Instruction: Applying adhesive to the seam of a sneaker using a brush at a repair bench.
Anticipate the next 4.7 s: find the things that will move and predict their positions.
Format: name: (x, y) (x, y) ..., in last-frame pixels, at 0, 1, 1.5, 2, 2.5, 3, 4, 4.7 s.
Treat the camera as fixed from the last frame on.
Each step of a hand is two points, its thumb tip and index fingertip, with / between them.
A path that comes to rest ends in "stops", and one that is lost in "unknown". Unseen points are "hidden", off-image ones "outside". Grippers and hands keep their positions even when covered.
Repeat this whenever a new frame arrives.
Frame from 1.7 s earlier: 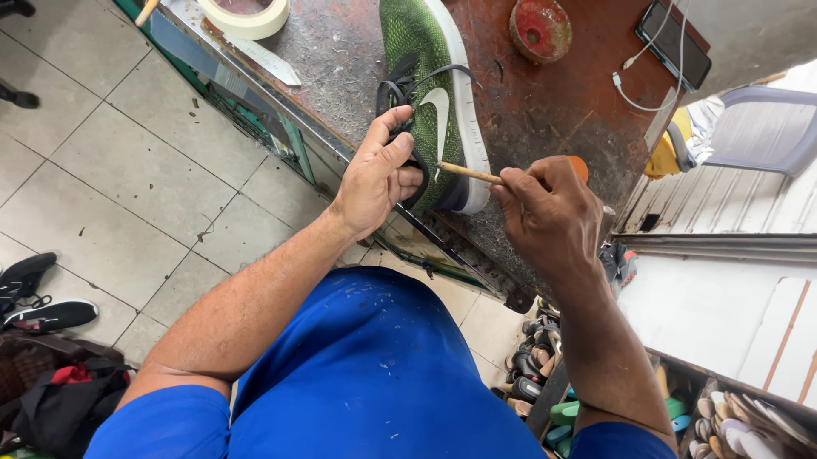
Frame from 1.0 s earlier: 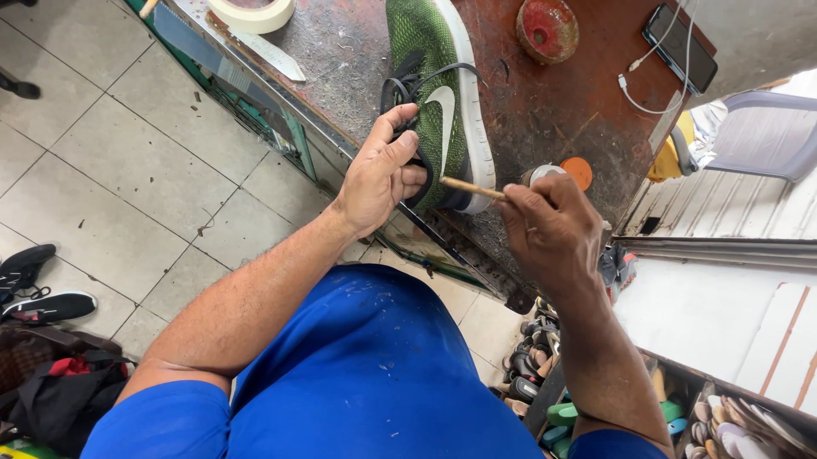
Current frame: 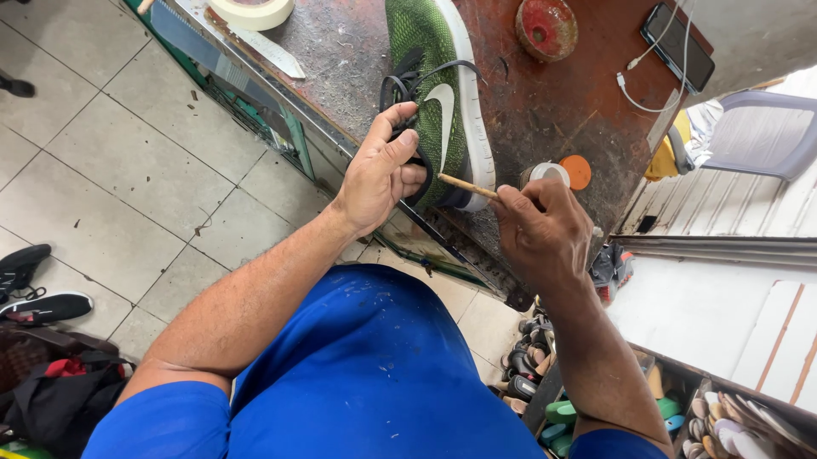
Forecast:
wooden-handled brush: (511, 201) (517, 208) (520, 201) (618, 197) (600, 253) (554, 232) (554, 218) (569, 190)
left hand: (410, 133)/(413, 109) (406, 138)/(408, 109) (404, 136)/(409, 108) (433, 187)/(420, 144) (434, 165)/(453, 132) (434, 164)/(438, 108) (439, 139)/(437, 95) (444, 129)/(434, 94)
right hand: (497, 199)/(504, 193) (501, 200)/(508, 205) (509, 195)/(512, 202) (593, 210)/(599, 216) (560, 236)/(598, 234) (529, 220)/(552, 224) (525, 208)/(536, 232) (547, 183)/(562, 188)

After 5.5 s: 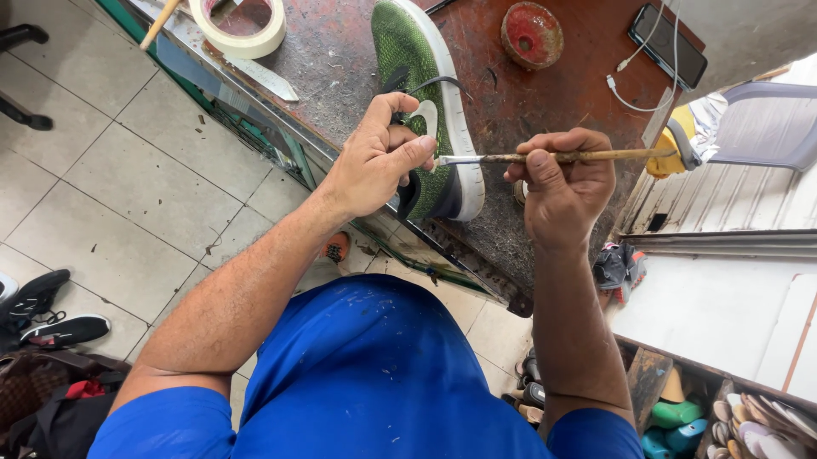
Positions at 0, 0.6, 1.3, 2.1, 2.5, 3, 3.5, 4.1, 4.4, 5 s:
wooden-handled brush: (553, 157) (483, 199) (462, 205) (453, 223) (512, 195) (509, 188) (505, 200) (515, 189) (512, 191) (513, 206)
left hand: (428, 142)/(419, 111) (406, 212)/(402, 187) (409, 204)/(405, 146) (410, 198)/(404, 138) (419, 179)/(409, 130) (393, 163)/(392, 133) (389, 160)/(389, 132) (388, 159)/(391, 134) (389, 157)/(393, 130) (381, 157)/(390, 133)
right hand: (542, 148)/(564, 146) (458, 202)/(453, 186) (432, 199)/(426, 178) (433, 207)/(425, 184) (497, 194)/(494, 181) (476, 179)/(474, 179) (476, 188)/(472, 193) (473, 178)/(477, 173) (470, 181)/(473, 183) (474, 197)/(464, 204)

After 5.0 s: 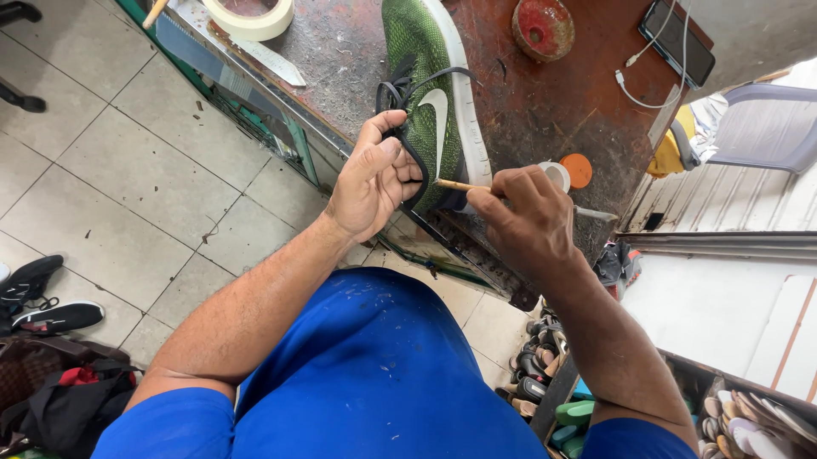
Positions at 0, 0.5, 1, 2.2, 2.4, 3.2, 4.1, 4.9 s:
wooden-handled brush: (523, 199) (522, 213) (511, 194) (486, 202) (479, 210) (475, 226) (460, 271) (481, 216)
left hand: (391, 146)/(399, 122) (392, 142)/(400, 121) (393, 144)/(401, 123) (393, 147)/(402, 124) (394, 147)/(401, 124) (390, 149)/(401, 127) (394, 150)/(405, 121) (423, 183)/(395, 129)
right hand: (484, 189)/(474, 196) (481, 210)/(473, 214) (478, 178)/(470, 178) (456, 200)/(457, 188) (455, 203)/(457, 185) (450, 219)/(455, 198) (424, 266)/(426, 250) (465, 206)/(455, 199)

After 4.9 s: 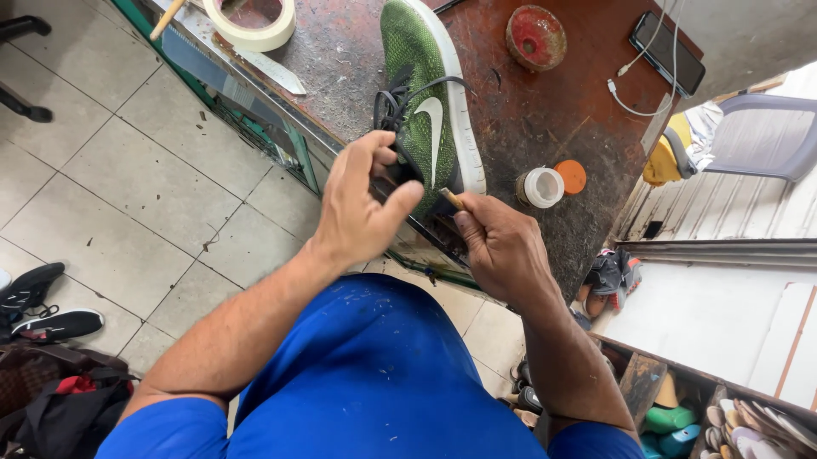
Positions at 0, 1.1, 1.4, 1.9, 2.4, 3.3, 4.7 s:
green knit sneaker: (430, 106) (434, 104) (434, 103) (427, 106) (429, 104) (428, 67) (429, 93)
wooden-handled brush: (475, 219) (447, 215) (448, 215) (445, 229) (472, 209) (633, 242) (614, 223)
left hand: (417, 187)/(391, 135) (402, 174)/(410, 139) (385, 172)/(402, 131) (376, 171)/(394, 130) (389, 159)/(401, 116) (385, 122)/(433, 98) (439, 114)/(444, 87)
right hand: (459, 209)/(450, 203) (435, 200)/(449, 184) (441, 202)/(449, 181) (434, 222)/(444, 204) (467, 210)/(474, 186) (667, 242)/(614, 223) (586, 202)/(596, 214)

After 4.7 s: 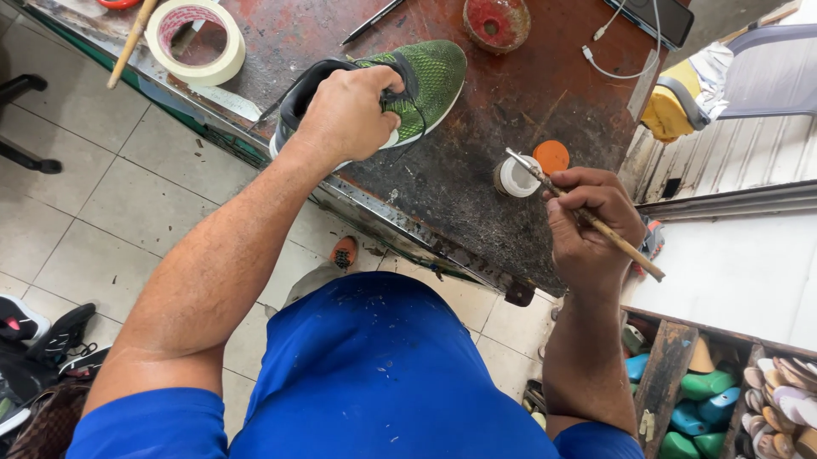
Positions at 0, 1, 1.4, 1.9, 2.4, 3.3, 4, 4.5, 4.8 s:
green knit sneaker: (383, 99) (382, 104) (384, 104) (384, 108) (384, 109) (384, 109) (384, 110) (385, 101) (400, 114)
wooden-handled brush: (583, 213) (608, 182) (594, 198) (498, 162) (503, 156) (504, 145) (499, 145) (509, 170) (450, 225)
left hand: (397, 119)/(399, 90) (394, 118)/(397, 114) (395, 115)/(401, 108) (396, 119)/(404, 116) (397, 123)/(407, 115) (398, 128)/(409, 115) (398, 127)/(408, 116) (388, 112)/(398, 102) (368, 102)/(376, 85)
right hand: (553, 193)/(563, 205) (572, 175)/(582, 172) (580, 189)/(589, 189) (463, 159)/(484, 155) (468, 150)/(488, 147) (468, 139)/(488, 139) (466, 136)/(485, 139) (473, 182)/(477, 187) (418, 205)/(417, 191)

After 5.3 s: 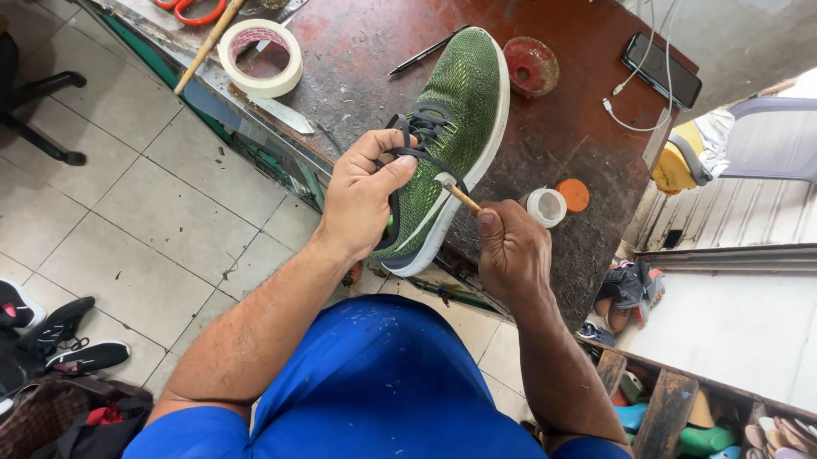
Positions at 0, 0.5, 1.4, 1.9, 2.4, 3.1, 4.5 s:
green knit sneaker: (442, 148) (441, 152) (425, 155) (432, 165) (425, 156) stops
wooden-handled brush: (488, 219) (485, 218) (506, 207) (485, 224) (476, 224) (480, 222) (469, 225)
left hand: (410, 154)/(409, 136) (411, 172)/(407, 151) (400, 168)/(391, 141) (411, 176)/(400, 149) (408, 178)/(393, 147) (413, 186)/(394, 147) (411, 190)/(389, 150)
right hand: (492, 211)/(474, 212) (481, 210)/(473, 215) (513, 210)/(488, 217) (480, 218)/(473, 203) (472, 223)/(468, 210) (476, 222)/(470, 208) (463, 222)/(462, 215)

